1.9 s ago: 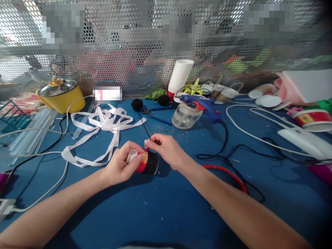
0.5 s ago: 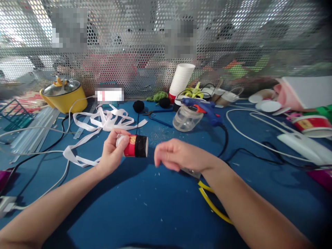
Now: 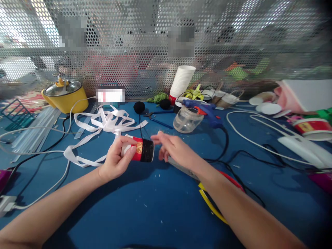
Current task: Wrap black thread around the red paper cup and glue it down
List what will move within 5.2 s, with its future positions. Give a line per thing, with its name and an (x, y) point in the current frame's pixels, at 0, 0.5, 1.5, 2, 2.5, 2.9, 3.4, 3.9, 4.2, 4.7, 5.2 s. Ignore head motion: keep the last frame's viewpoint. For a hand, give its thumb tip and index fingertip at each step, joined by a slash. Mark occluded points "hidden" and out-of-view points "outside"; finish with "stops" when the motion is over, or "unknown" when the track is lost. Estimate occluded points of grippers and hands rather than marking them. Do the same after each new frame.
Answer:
red paper cup wrapped in black thread: (141, 150) (139, 151) (140, 158) (141, 159) (139, 154) stops
blue hot glue gun: (203, 109) (203, 109) (203, 109) (209, 104) (185, 146) (173, 160) (173, 161) (172, 163) stops
left hand: (133, 148)/(134, 145) (136, 140)/(137, 134) (140, 147)/(138, 151) (140, 148)/(138, 151) (137, 143)/(136, 147) stops
right hand: (158, 130)/(151, 140) (144, 160)/(145, 144) (217, 101)/(219, 106) (203, 113)/(204, 117) (174, 157)/(176, 163) (167, 167)/(172, 177) (166, 165)/(166, 169) unknown

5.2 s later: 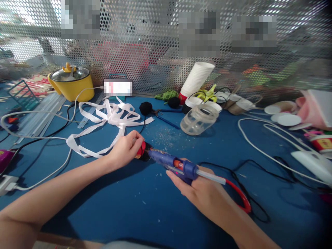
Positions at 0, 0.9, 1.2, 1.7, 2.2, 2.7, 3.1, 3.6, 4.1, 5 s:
blue hot glue gun: (177, 165) (174, 169) (176, 167) (180, 164) (181, 163) (181, 164) (181, 162) stops
left hand: (142, 138)/(141, 144) (142, 138)/(141, 143) (142, 140)/(141, 144) (142, 143)/(143, 143) (142, 143)/(143, 144) (142, 145)/(144, 144) stops
right hand: (174, 168)/(168, 174) (171, 172)/(167, 171) (172, 169)/(168, 173) (172, 169)/(174, 178) (173, 170)/(176, 182) (172, 171)/(183, 188) (173, 170)/(184, 188) (173, 165)/(178, 179) (173, 168)/(178, 179) (174, 169)/(182, 184)

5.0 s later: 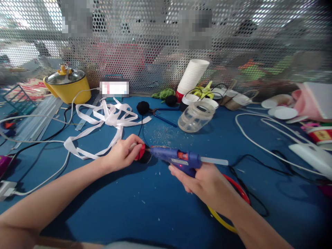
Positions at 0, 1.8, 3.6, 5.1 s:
right hand: (171, 167)/(180, 182) (173, 167)/(165, 166) unknown

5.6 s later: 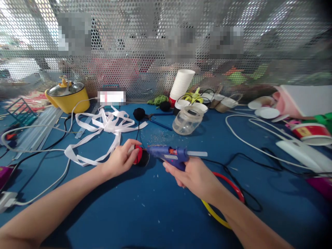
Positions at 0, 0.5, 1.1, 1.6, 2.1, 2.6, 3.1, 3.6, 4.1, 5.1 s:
red paper cup wrapped in black thread: (140, 157) (140, 157) (140, 155) (140, 155) (140, 154) (143, 157) (143, 162) (142, 159) (140, 158) (147, 164)
blue hot glue gun: (171, 154) (173, 156) (182, 148) (208, 109) (203, 114) stops
black thread: (139, 132) (139, 132) (138, 131) (138, 131) (139, 131) (137, 132) (138, 135) (144, 134) (146, 132) (144, 135)
left hand: (136, 150)/(139, 145) (137, 150)/(139, 145) (136, 149)/(139, 144) (136, 149)/(139, 144) (137, 148)/(139, 143) (138, 151)/(140, 143) (141, 157)/(142, 136) (140, 147)/(139, 134) (137, 145)/(136, 135) (143, 157)/(146, 142)
right hand: (165, 163)/(169, 173) (165, 163)/(170, 173) (174, 157)/(175, 162) (198, 112)/(202, 118) (209, 106)/(204, 120) (152, 139)/(152, 150) (137, 148)/(138, 147) (147, 140)/(150, 141) (149, 137)/(150, 135) (146, 143)/(146, 142)

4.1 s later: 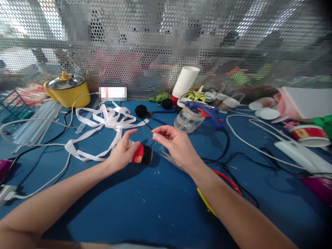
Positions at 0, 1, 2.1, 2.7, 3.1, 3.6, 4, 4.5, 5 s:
red paper cup wrapped in black thread: (141, 154) (149, 161) (147, 157) (141, 147) (145, 149) (147, 158) (145, 154) stops
black thread: (149, 129) (147, 131) (146, 132) (141, 127) (142, 127) (140, 130) stops
left hand: (139, 142)/(138, 131) (146, 153)/(149, 139) (143, 148)/(145, 136) (136, 132)/(137, 128) (144, 143)/(146, 134) (145, 148)/(151, 148) (143, 145)/(145, 146) (144, 146)/(143, 149) (141, 149)/(143, 148)
right hand: (152, 134)/(153, 132) (149, 140)/(149, 139) (150, 137)/(147, 137) (145, 156)/(144, 137) (151, 137)/(148, 137) (147, 130)/(133, 144) (148, 161)/(146, 147) (151, 162)/(151, 146) unknown

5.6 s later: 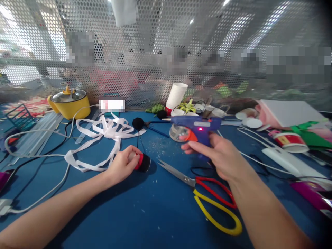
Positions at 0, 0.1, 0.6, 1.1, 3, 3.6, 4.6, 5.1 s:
blue hot glue gun: (195, 127) (191, 138) (172, 168) (169, 172) (172, 169) (170, 172) (172, 171) (174, 168)
right hand: (187, 139)/(185, 137) (181, 151)/(178, 152) (164, 175)/(169, 180) (167, 173)/(162, 172) (171, 171)/(165, 179) (169, 174)/(162, 177) (175, 175)/(163, 179) (171, 174)/(165, 176)

